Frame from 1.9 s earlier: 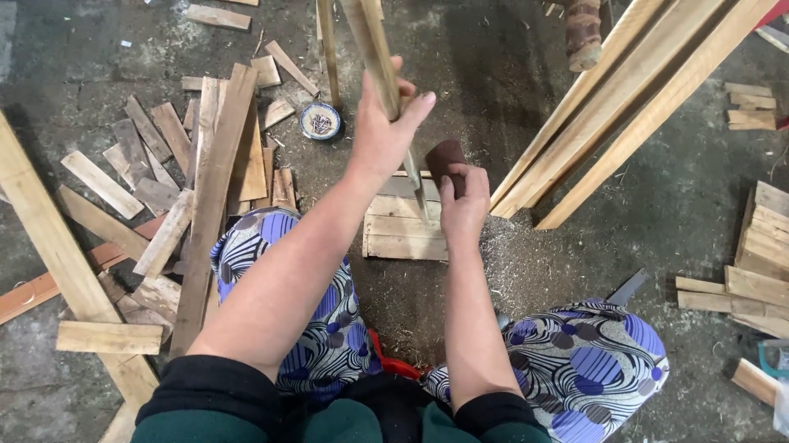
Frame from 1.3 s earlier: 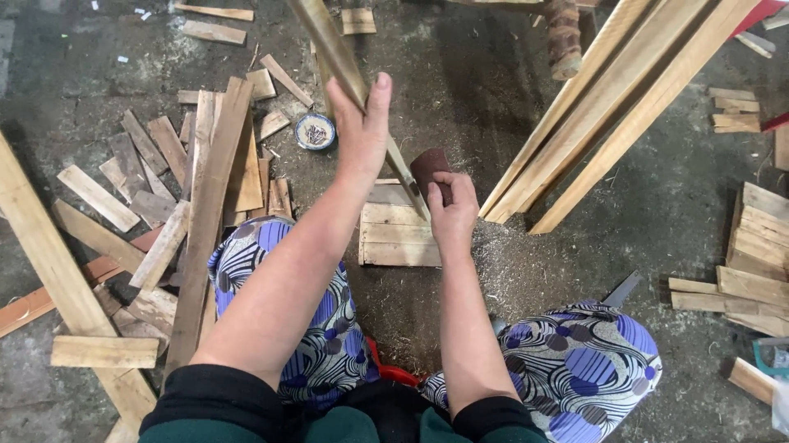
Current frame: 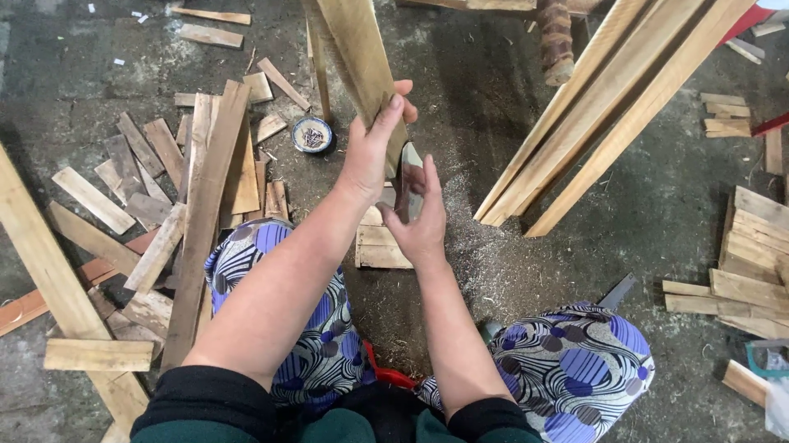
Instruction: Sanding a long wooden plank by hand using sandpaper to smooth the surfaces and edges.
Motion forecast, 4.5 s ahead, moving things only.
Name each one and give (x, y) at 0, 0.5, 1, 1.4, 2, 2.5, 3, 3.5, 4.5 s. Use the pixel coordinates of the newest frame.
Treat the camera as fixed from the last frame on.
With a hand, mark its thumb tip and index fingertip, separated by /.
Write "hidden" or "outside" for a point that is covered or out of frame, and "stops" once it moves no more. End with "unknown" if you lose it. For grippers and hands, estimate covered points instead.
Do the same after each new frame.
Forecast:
long wooden plank: (372, 91) (350, 92) (358, 113) (380, 126) (389, 101) (408, 116) (411, 118) (423, 125) (399, 119)
reddish-brown sandpaper piece: (408, 172) (402, 185) (415, 189) (421, 212) (439, 175) (455, 172) (459, 177) (462, 182) (426, 182)
left hand: (397, 103)/(409, 87) (384, 93)/(379, 62) (354, 80)/(365, 47) (396, 102)/(401, 62) (416, 114)/(421, 76) (428, 134)/(452, 104) (431, 140)/(449, 124) (452, 161)/(465, 146) (436, 119)/(417, 74)
right hand: (376, 204)/(424, 159) (402, 210)/(404, 177) (422, 201)/(420, 168) (417, 225)/(427, 197) (436, 202)/(443, 169) (433, 189)/(441, 176) (443, 187)/(444, 183) (446, 187)/(447, 184) (409, 203)/(416, 185)

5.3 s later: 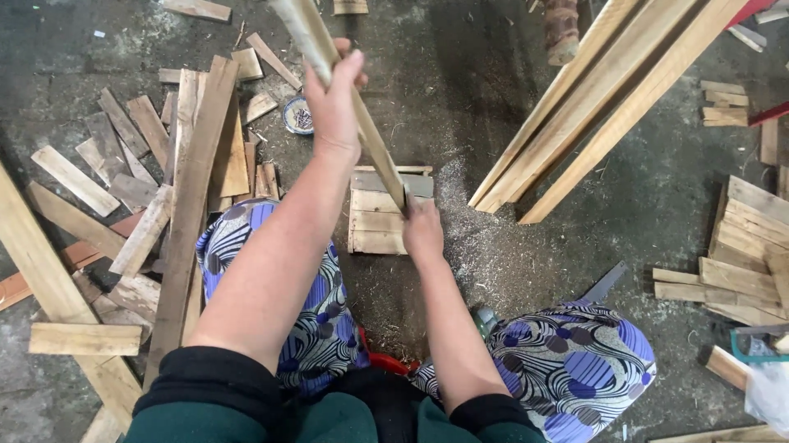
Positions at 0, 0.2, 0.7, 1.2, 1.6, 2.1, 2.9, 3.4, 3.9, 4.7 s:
long wooden plank: (360, 113) (359, 113) (346, 108) (370, 109) (360, 109) (378, 118) (357, 108) (355, 113) (354, 100) (333, 104)
reddish-brown sandpaper piece: (408, 201) (419, 219) (414, 209) (399, 170) (410, 202) (406, 150) (381, 148) (413, 205) (416, 208) (407, 191)
left hand: (358, 57)/(351, 42) (352, 60)/(346, 38) (340, 55)/(332, 40) (373, 70)/(374, 45) (354, 66)/(349, 31) (385, 85)/(384, 52) (354, 61)/(341, 34) (348, 60)/(339, 37) (343, 47)/(347, 34) (307, 63)/(296, 10)
right hand: (411, 213)/(409, 194) (418, 233)/(417, 211) (410, 224)/(418, 223) (406, 205)/(400, 157) (412, 218)/(415, 192) (400, 171)/(400, 137) (388, 185)/(380, 147) (416, 229)/(414, 196) (415, 231)/(419, 203) (416, 217)/(407, 201)

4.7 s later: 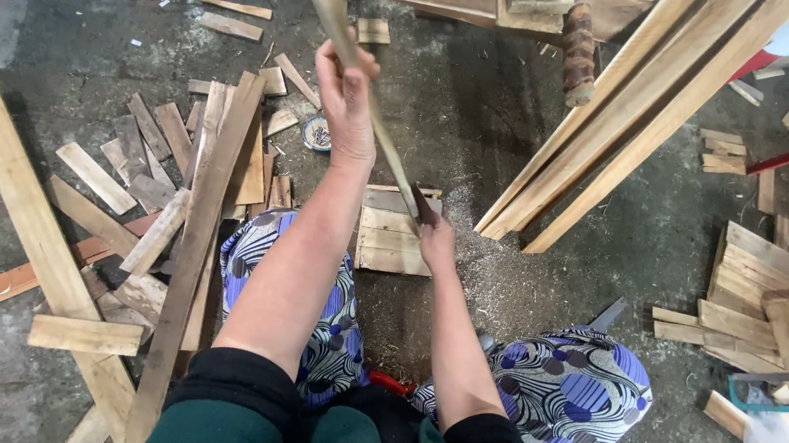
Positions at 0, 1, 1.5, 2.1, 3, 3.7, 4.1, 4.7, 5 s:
long wooden plank: (375, 118) (387, 123) (391, 130) (384, 125) (403, 129) (407, 131) (419, 113) (422, 135) (416, 111)
reddish-brown sandpaper piece: (423, 207) (414, 187) (422, 231) (417, 218) (426, 229) (428, 229) (453, 167) (439, 224) (430, 165)
left hand: (360, 79)/(350, 30) (380, 65)/(392, 52) (391, 79)/(401, 64) (385, 78)/(380, 56) (402, 83)/(411, 84) (426, 102)/(431, 87) (450, 118)/(455, 100) (443, 115)/(454, 100) (447, 120)/(449, 105)
right hand: (430, 232)/(421, 216) (412, 201)/(418, 166) (417, 238)/(428, 215) (416, 228)/(420, 204) (422, 237)/(428, 213) (428, 240)/(433, 216) (446, 198)/(456, 158) (438, 236)/(433, 223) (429, 204)/(435, 162)

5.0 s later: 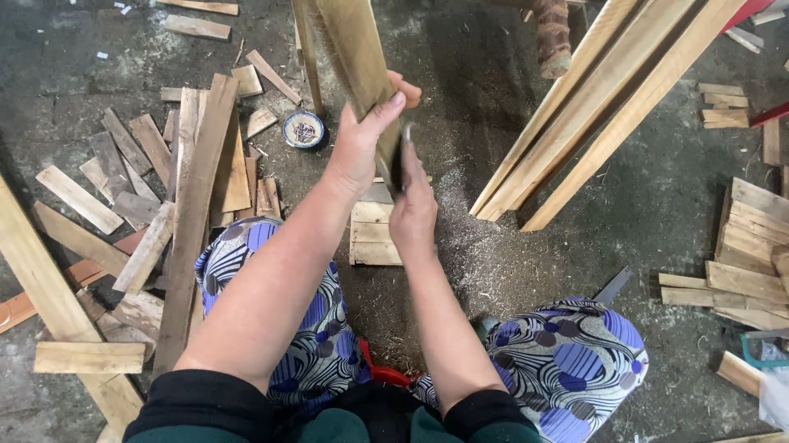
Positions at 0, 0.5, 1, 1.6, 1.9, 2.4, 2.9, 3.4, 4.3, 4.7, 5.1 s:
long wooden plank: (372, 96) (366, 127) (364, 130) (361, 126) (359, 124) (346, 121) (358, 102) (375, 98) (352, 111) (340, 101) (351, 119)
reddish-brown sandpaper piece: (403, 150) (412, 221) (410, 210) (406, 207) (392, 174) (428, 201) (416, 172) (412, 138) (410, 213) (385, 159) (399, 197)
left hand: (405, 101)/(407, 85) (373, 84)/(369, 71) (369, 76)/(366, 67) (358, 76)/(355, 64) (356, 73)/(351, 64) (343, 64)/(317, 53) (386, 83)/(340, 72) (395, 98)/(407, 75) (376, 99)/(362, 76) (366, 92)/(352, 70) (353, 85)/(342, 69)
right hand: (407, 191)/(407, 147) (413, 229)/(413, 210) (407, 221)/(413, 193) (405, 221)/(408, 193) (397, 202)/(393, 176) (431, 222)/(432, 202) (407, 190)/(418, 158) (415, 175)/(415, 142) (409, 218)/(409, 200) (389, 194)/(379, 160) (403, 208)/(397, 182)

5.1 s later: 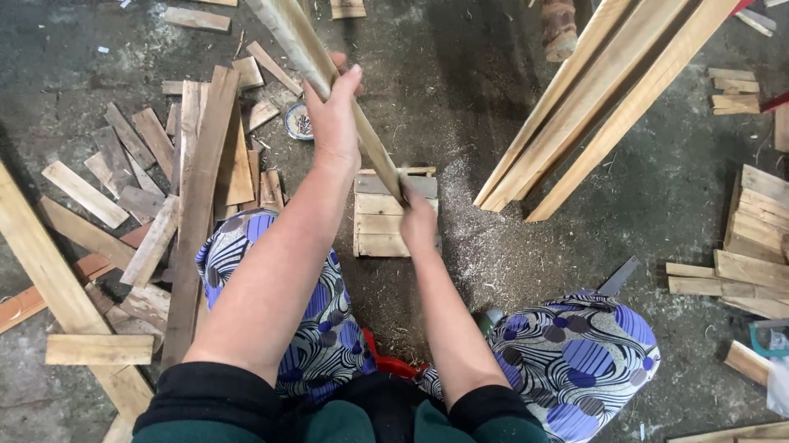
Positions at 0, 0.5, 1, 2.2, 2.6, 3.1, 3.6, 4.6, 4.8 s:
long wooden plank: (353, 108) (354, 113) (366, 107) (333, 100) (346, 100) (357, 101) (349, 85) (368, 113) (375, 120)
reddish-brown sandpaper piece: (403, 188) (414, 221) (401, 179) (451, 170) (434, 179) (387, 172) (379, 148) (423, 210) (407, 155)
left hand: (355, 73)/(343, 57) (362, 87)/(356, 63) (377, 87)/(371, 56) (299, 43)/(308, 13) (340, 61)/(339, 35) (361, 73)/(364, 58) (365, 78)/(362, 60) (376, 95)/(376, 67) (385, 107)/(398, 69)
right hand: (406, 199)/(400, 173) (415, 230)/(414, 215) (403, 201)/(401, 171) (464, 186)/(459, 165) (438, 186)/(451, 163) (397, 196)/(385, 163) (393, 184)/(381, 140) (417, 217)/(427, 195) (408, 184)/(410, 147)

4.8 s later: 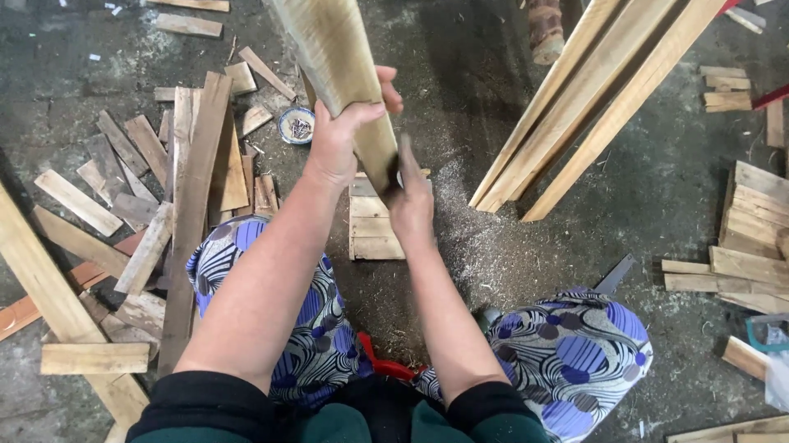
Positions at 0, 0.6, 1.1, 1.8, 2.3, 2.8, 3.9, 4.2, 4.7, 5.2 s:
long wooden plank: (367, 123) (375, 131) (366, 125) (352, 126) (360, 108) (354, 90) (359, 93) (350, 101) (329, 96) (326, 91)
reddish-brown sandpaper piece: (402, 158) (411, 182) (409, 214) (392, 193) (408, 198) (407, 156) (394, 162) (405, 199) (388, 166) (379, 144)
left hand: (377, 110)/(389, 72) (389, 120)/(407, 80) (370, 98)/(374, 60) (344, 77)/(336, 53) (349, 74)/(354, 54) (382, 85)/(345, 61) (388, 89)/(368, 55) (371, 88)/(351, 57) (357, 89)/(315, 65) (359, 82)/(304, 71)
right hand: (403, 186)/(404, 149) (406, 204)/(412, 167) (412, 223)/(410, 206) (394, 201)/(390, 179) (412, 212)/(409, 198) (410, 181)/(409, 148) (397, 195)/(396, 156) (406, 214)/(407, 184) (389, 192)/(392, 159) (386, 178)/(389, 144)

